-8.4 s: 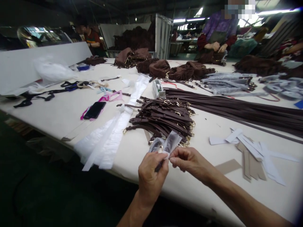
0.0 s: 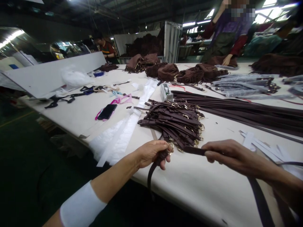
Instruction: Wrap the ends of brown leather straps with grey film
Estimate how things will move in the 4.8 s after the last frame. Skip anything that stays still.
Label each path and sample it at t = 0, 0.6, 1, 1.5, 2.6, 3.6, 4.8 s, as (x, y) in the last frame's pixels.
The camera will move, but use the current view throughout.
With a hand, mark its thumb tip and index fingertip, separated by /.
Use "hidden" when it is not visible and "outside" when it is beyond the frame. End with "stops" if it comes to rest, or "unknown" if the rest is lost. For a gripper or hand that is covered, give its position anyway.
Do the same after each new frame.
long brown leather strap: (256, 190) (242, 189) (233, 195) (238, 198) (242, 197) (220, 185) (227, 196)
short brown strap with gold buckle: (154, 167) (166, 171) (170, 166) (173, 167) (179, 171) (186, 146) (187, 130)
left hand: (169, 146)/(171, 151) (188, 154)/(193, 146) (193, 147)/(186, 124) (198, 150)/(199, 149) (205, 152)/(198, 154) (190, 153)/(194, 142) (193, 153)/(194, 145)
right hand: (206, 155)/(207, 161) (199, 154)/(201, 161) (185, 141)/(179, 117) unknown

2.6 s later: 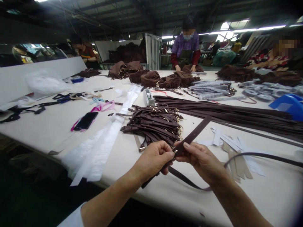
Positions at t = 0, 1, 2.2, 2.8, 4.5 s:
long brown leather strap: (204, 189) (190, 181) (192, 191) (215, 178) (215, 188)
short brown strap with gold buckle: (154, 175) (160, 149) (160, 134) (154, 136) (130, 141)
left hand: (176, 153)/(171, 155) (165, 155)/(168, 144) (168, 155)/(169, 147) (164, 157)/(165, 146) (154, 158)/(154, 151)
right hand: (183, 144)/(175, 145) (176, 147)/(171, 145) (159, 141)/(161, 147) (167, 154)/(171, 164) (138, 150)/(137, 153)

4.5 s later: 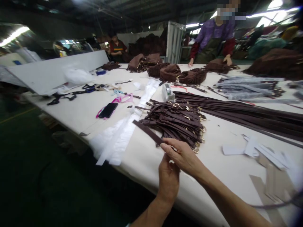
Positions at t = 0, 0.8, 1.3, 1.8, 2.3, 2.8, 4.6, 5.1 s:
long brown leather strap: (260, 206) (175, 173) (171, 173) (177, 181) (211, 181) (210, 185) hidden hidden
short brown strap with gold buckle: (152, 135) (150, 136) (151, 134) (151, 141) (183, 144) (168, 138) hidden hidden
translucent grey film sleeve: hidden hidden (113, 134) (140, 126) (94, 167) (125, 176) (155, 175) (156, 175)
left hand: (176, 156)/(175, 148) (118, 146)/(118, 149) (117, 137)/(117, 140) (144, 133)/(141, 129) outside (85, 169)/(82, 165) (166, 177)/(160, 180) (165, 177)/(158, 181)
right hand: (162, 145)/(159, 148) (151, 141)/(155, 146) (149, 140)/(153, 144) (148, 151)/(151, 155) (183, 158)/(191, 160) (164, 149)/(172, 152) unknown

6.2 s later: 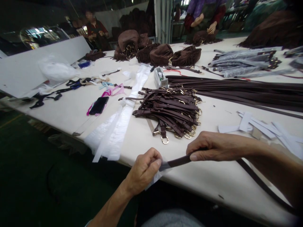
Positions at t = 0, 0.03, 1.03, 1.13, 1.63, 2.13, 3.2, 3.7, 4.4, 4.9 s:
long brown leather strap: (258, 180) (259, 180) (257, 184) (257, 185) hidden hidden (230, 146) (238, 137) (226, 141) (264, 164)
short brown strap with gold buckle: (178, 162) (178, 162) (172, 160) (172, 162) (170, 162) (168, 163) (162, 157) (164, 160) (163, 164) (162, 157)
translucent grey film sleeve: (159, 173) (159, 173) (155, 173) (156, 174) (165, 164) (165, 165) (158, 160) (161, 161) (159, 167) (153, 161)
left hand: (160, 160)/(160, 165) (161, 160)/(160, 165) (159, 157)/(157, 159) (160, 157)/(158, 163) (165, 156)/(165, 162) (166, 153)/(166, 159) (158, 150)/(157, 158) (161, 150)/(161, 156) (162, 157)/(163, 153) (152, 149)/(155, 153)
right hand: (192, 161)/(197, 165) (192, 161)/(197, 165) (184, 160)/(192, 165) (183, 161)/(191, 166) (178, 158)/(182, 162) (173, 160)/(172, 156) (167, 156)/(176, 156) (175, 163)/(176, 164) (168, 167)/(176, 163) (170, 154)/(174, 152)

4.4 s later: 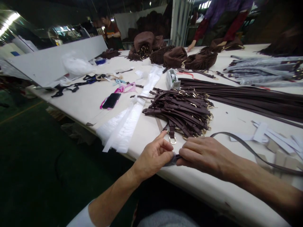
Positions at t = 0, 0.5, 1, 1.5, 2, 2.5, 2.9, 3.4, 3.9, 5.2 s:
long brown leather strap: (244, 144) (284, 170) (269, 161) (256, 154) (256, 154) (267, 139) (269, 165) (256, 164) (234, 182) (238, 163)
short brown strap with gold buckle: (174, 160) (174, 153) (175, 149) (169, 148) (172, 160) (171, 162) (168, 159) (168, 168) (174, 159) (167, 164)
translucent grey film sleeve: (169, 161) (164, 156) (169, 150) (164, 150) (168, 160) (169, 163) (163, 159) (165, 168) (169, 159) (164, 165)
left hand: (173, 152)/(174, 149) (165, 144)/(167, 148) (167, 149)/(170, 151) (175, 151)/(174, 142) (184, 172)/(176, 165) (188, 179)/(183, 166) (172, 166)/(163, 163) (182, 178)/(175, 167) (163, 169)/(175, 166) (165, 156)/(165, 159)
right hand: (180, 162)/(187, 160) (181, 151)/(185, 150) (176, 143)/(185, 149) (177, 146)/(184, 149) (183, 163)/(183, 160) (182, 168)/(178, 167) (178, 160)/(178, 163) (176, 167)/(174, 171) (174, 156)/(178, 157) (176, 162)/(175, 164)

